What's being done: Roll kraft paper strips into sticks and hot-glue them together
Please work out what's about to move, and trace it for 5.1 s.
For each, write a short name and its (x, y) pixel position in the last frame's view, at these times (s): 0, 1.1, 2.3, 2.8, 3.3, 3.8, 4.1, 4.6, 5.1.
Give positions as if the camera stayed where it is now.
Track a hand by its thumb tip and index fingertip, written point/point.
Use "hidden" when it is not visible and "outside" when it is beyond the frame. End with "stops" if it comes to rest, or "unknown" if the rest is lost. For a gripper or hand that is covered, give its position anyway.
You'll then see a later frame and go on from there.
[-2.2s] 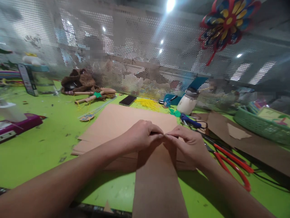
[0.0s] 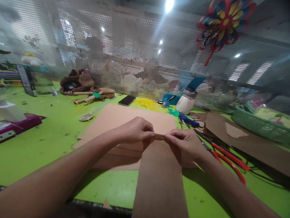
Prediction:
long brown kraft paper strip: (160, 176) (172, 173) (158, 177) (162, 178) (157, 178) (155, 176) (155, 171) (154, 169) (157, 172)
left hand: (154, 136)/(152, 141) (159, 132)/(158, 139) (160, 136)/(157, 144) (160, 140)/(151, 148) (160, 141)/(151, 148) (160, 142)/(157, 148) (160, 140)/(162, 143) (160, 139)/(165, 141) (160, 142)/(162, 146)
right hand: (166, 137)/(167, 143) (173, 136)/(168, 142) (164, 141)/(161, 141) (166, 141)/(160, 140) (168, 140)/(162, 136) (166, 140)/(169, 150) (168, 140)/(165, 143) (170, 139)/(167, 142) (171, 140)/(169, 146)

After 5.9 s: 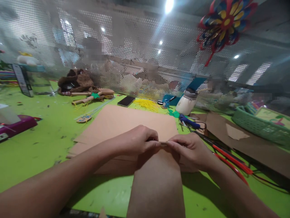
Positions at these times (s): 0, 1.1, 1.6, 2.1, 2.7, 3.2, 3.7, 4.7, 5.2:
long brown kraft paper strip: (157, 180) (167, 177) (167, 178) (164, 180) (157, 182) (166, 178) (170, 181) (148, 181) (153, 181)
left hand: (158, 145)/(157, 150) (154, 142)/(153, 146) (155, 143)/(154, 145) (156, 144)/(154, 148) (158, 144)/(155, 147) (161, 144)/(160, 148) (162, 134)/(163, 141) (157, 140)/(158, 142) (154, 146)/(157, 146)
right hand: (168, 144)/(170, 154) (172, 140)/(170, 147) (170, 140)/(168, 147) (168, 142)/(168, 151) (163, 142)/(162, 149) (173, 146)/(164, 136) (172, 148)/(168, 151) (166, 146)/(158, 145) (168, 147)/(159, 145)

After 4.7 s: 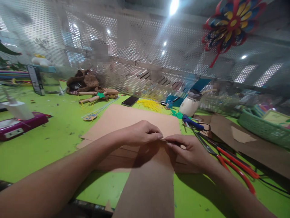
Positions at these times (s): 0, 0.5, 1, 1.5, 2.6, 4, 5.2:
long brown kraft paper strip: (151, 178) (156, 178) (161, 181) (161, 180) (157, 173) (157, 174) (161, 177)
left hand: (160, 139)/(162, 141) (157, 145)/(160, 145) (163, 142)/(156, 150) (161, 143)/(156, 147) (160, 139)/(160, 141) (160, 141)/(163, 144) (157, 142)/(154, 144)
right hand: (170, 145)/(161, 144) (171, 146)/(162, 144) (167, 148)/(158, 144) (169, 146)/(161, 139) (172, 143)/(171, 147) (169, 143)/(165, 141) (170, 140)/(172, 148)

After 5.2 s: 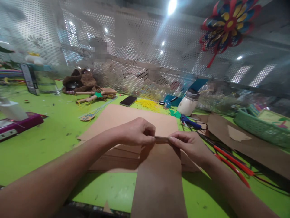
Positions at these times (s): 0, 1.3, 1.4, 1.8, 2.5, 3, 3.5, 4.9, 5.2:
long brown kraft paper strip: (159, 177) (159, 175) (165, 173) (185, 180) (156, 177) (155, 172) (159, 173) (159, 172) (160, 170)
left hand: (155, 142)/(152, 144) (153, 139)/(149, 140) (156, 138)/(152, 140) (167, 160)/(168, 159) (164, 140)/(162, 144) (158, 136)/(160, 138) (159, 128)/(159, 142) (162, 140)/(164, 143) (165, 138)/(167, 142)
right hand: (168, 139)/(170, 147) (175, 136)/(168, 140) (182, 129)/(171, 134) (184, 166)/(171, 159) (166, 143)/(169, 153) (170, 139)/(163, 135) (170, 142)/(162, 136) (169, 137)/(166, 144) (170, 137)/(167, 139)

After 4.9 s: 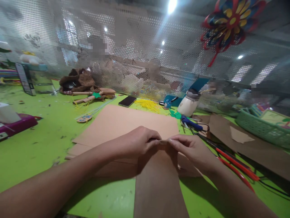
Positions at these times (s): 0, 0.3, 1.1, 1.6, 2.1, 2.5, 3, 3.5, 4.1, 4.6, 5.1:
long brown kraft paper strip: (158, 179) (160, 177) (168, 176) (167, 175) (167, 174) (166, 174) (166, 175) (166, 175) (164, 175) (167, 177) (165, 177)
left hand: (162, 143)/(164, 147) (164, 141)/(167, 145) (163, 140)/(165, 145) (165, 140)/(167, 144) (166, 141)/(166, 145) (166, 142)/(171, 142) (165, 140)/(170, 141) (161, 142)/(169, 143) (160, 138)/(161, 141) (157, 141)/(157, 148) (152, 139)/(151, 143)
right hand: (169, 141)/(166, 148) (170, 140)/(167, 142) (177, 138)/(174, 138) (175, 138)/(173, 138) (176, 137)/(176, 128) (177, 139)/(175, 138) (176, 140)/(175, 140) (173, 140)/(171, 139) (175, 138)/(173, 140) stops

